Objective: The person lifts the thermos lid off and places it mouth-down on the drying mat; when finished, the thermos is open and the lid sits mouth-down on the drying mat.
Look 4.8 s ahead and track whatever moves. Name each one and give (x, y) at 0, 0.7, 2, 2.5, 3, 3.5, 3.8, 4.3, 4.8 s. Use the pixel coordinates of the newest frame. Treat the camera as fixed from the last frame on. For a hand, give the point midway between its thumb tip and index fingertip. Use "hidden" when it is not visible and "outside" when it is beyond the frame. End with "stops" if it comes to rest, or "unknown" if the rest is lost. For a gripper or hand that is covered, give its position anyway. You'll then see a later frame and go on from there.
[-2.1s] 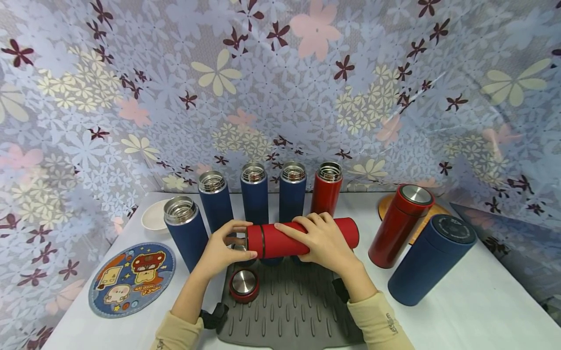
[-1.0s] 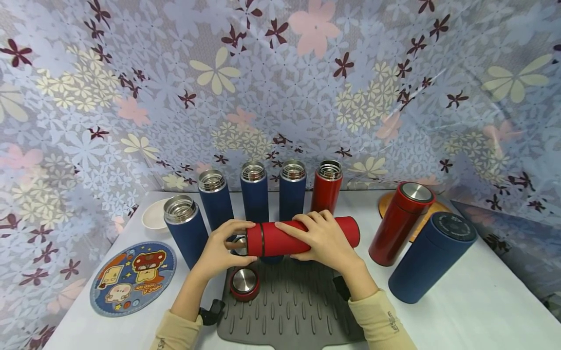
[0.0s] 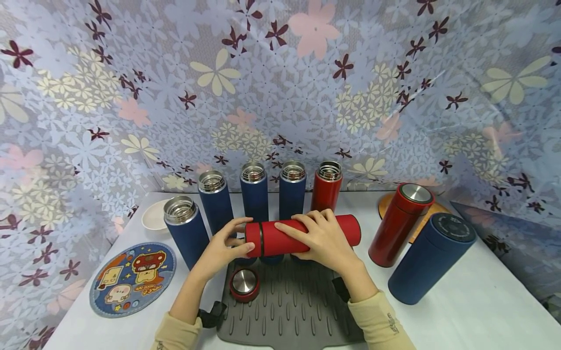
matte red thermos body: (311, 234) (313, 233) (312, 232) (315, 232) (314, 232) (314, 231) (322, 218) (329, 205) (347, 201)
matte red lid with steel top: (252, 239) (255, 238) (254, 238) (256, 237) (254, 237) (251, 235) (250, 237) (275, 272) (281, 283)
left hand: (262, 232) (263, 235) (262, 230) (265, 239) (261, 227) (261, 234) (261, 234) (288, 268) (294, 281)
right hand: (292, 238) (292, 237) (292, 237) (294, 236) (293, 237) (297, 232) (310, 215) (329, 198) (349, 190)

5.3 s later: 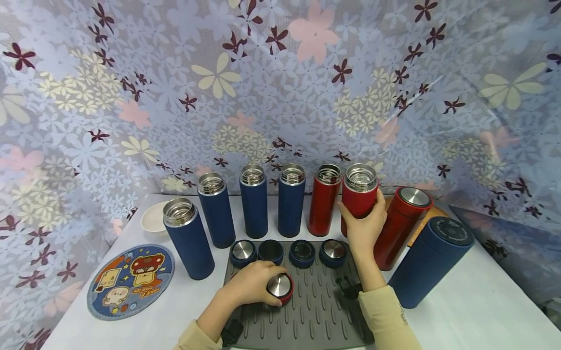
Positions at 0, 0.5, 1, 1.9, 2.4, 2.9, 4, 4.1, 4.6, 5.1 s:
glossy red thermos body: (396, 232) (396, 232) (396, 232) (396, 232) (398, 228) (393, 219) (329, 243) (330, 244) (325, 244) (323, 246)
glossy red lid with steel top: (412, 201) (412, 201) (412, 201) (412, 201) (412, 201) (400, 195) (274, 250) (274, 252) stops
left hand: (292, 286) (293, 287) (293, 287) (293, 287) (293, 287) (293, 287) (282, 247) (283, 251) (280, 257) (280, 256)
right hand: (363, 194) (366, 194) (369, 195) (409, 193) (416, 205) (405, 196) (294, 244) (292, 247) (288, 251) (287, 251)

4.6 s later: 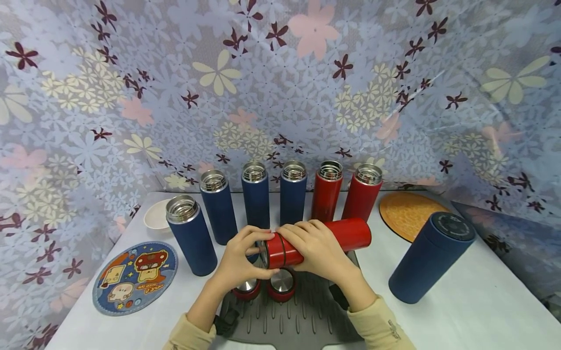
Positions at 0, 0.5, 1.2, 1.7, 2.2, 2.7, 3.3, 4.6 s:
glossy red lid with steel top: (273, 252) (273, 250) (267, 242) (263, 246) (263, 246) (261, 243) (266, 240) (265, 239)
left hand: (282, 253) (282, 252) (278, 239) (275, 240) (274, 239) (273, 235) (272, 245) (271, 243)
right hand: (290, 247) (289, 247) (305, 240) (303, 243) (303, 242) (304, 238) stops

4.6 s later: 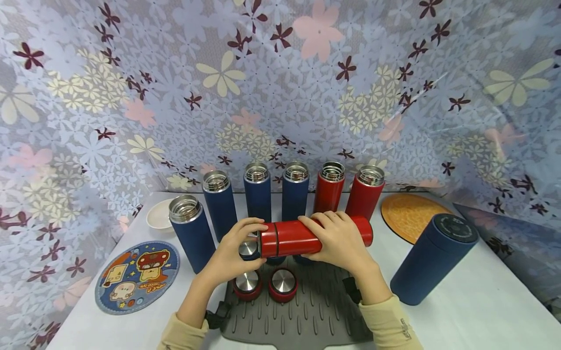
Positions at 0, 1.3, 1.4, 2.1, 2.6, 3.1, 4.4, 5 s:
glossy red thermos body: (323, 235) (325, 235) (325, 235) hidden hidden (326, 234) (396, 203) (400, 219)
glossy red lid with steel top: (267, 239) (267, 239) (267, 240) (268, 239) (267, 239) (267, 239) (254, 235) (263, 240)
left hand: (273, 243) (274, 241) (274, 239) (275, 243) (273, 232) (275, 242) (263, 229) (272, 235)

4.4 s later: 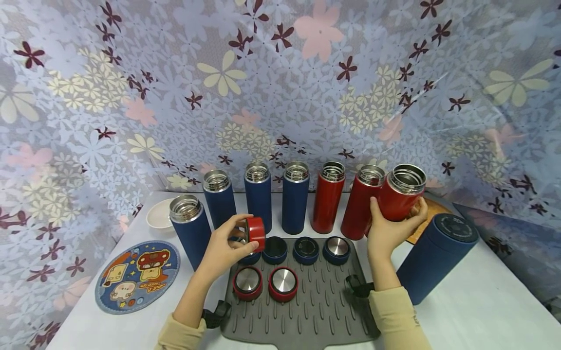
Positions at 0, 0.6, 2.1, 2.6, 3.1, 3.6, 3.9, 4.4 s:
glossy red thermos body: (396, 202) (400, 219) stops
glossy red lid with steel top: (255, 234) (264, 239) (315, 284) stops
blue thermos body: (430, 264) (430, 264) (430, 264) (430, 264) (422, 260) (414, 256) (358, 245) (346, 249)
blue lid with black top: (454, 232) (454, 232) (454, 232) (454, 232) (425, 228) (399, 225) (314, 239) (285, 246)
left hand: (263, 229) (272, 235) (327, 281) (326, 283) (326, 283) (313, 259) (295, 244) (295, 248)
right hand: (400, 195) (408, 210) (458, 197) unknown

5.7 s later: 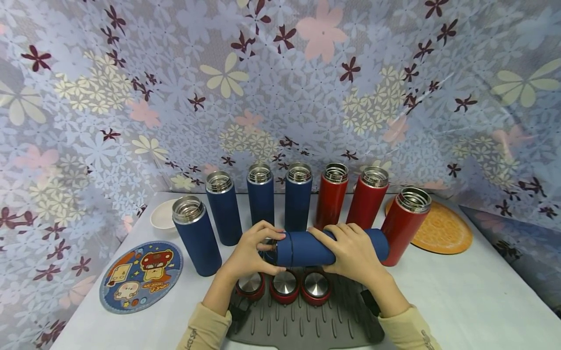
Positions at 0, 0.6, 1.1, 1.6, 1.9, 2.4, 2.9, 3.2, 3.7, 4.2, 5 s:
left hand: (292, 252) (294, 248) (294, 243) (293, 241) (291, 240) (290, 240) (294, 248) (293, 248) (295, 243) (292, 239) (293, 237)

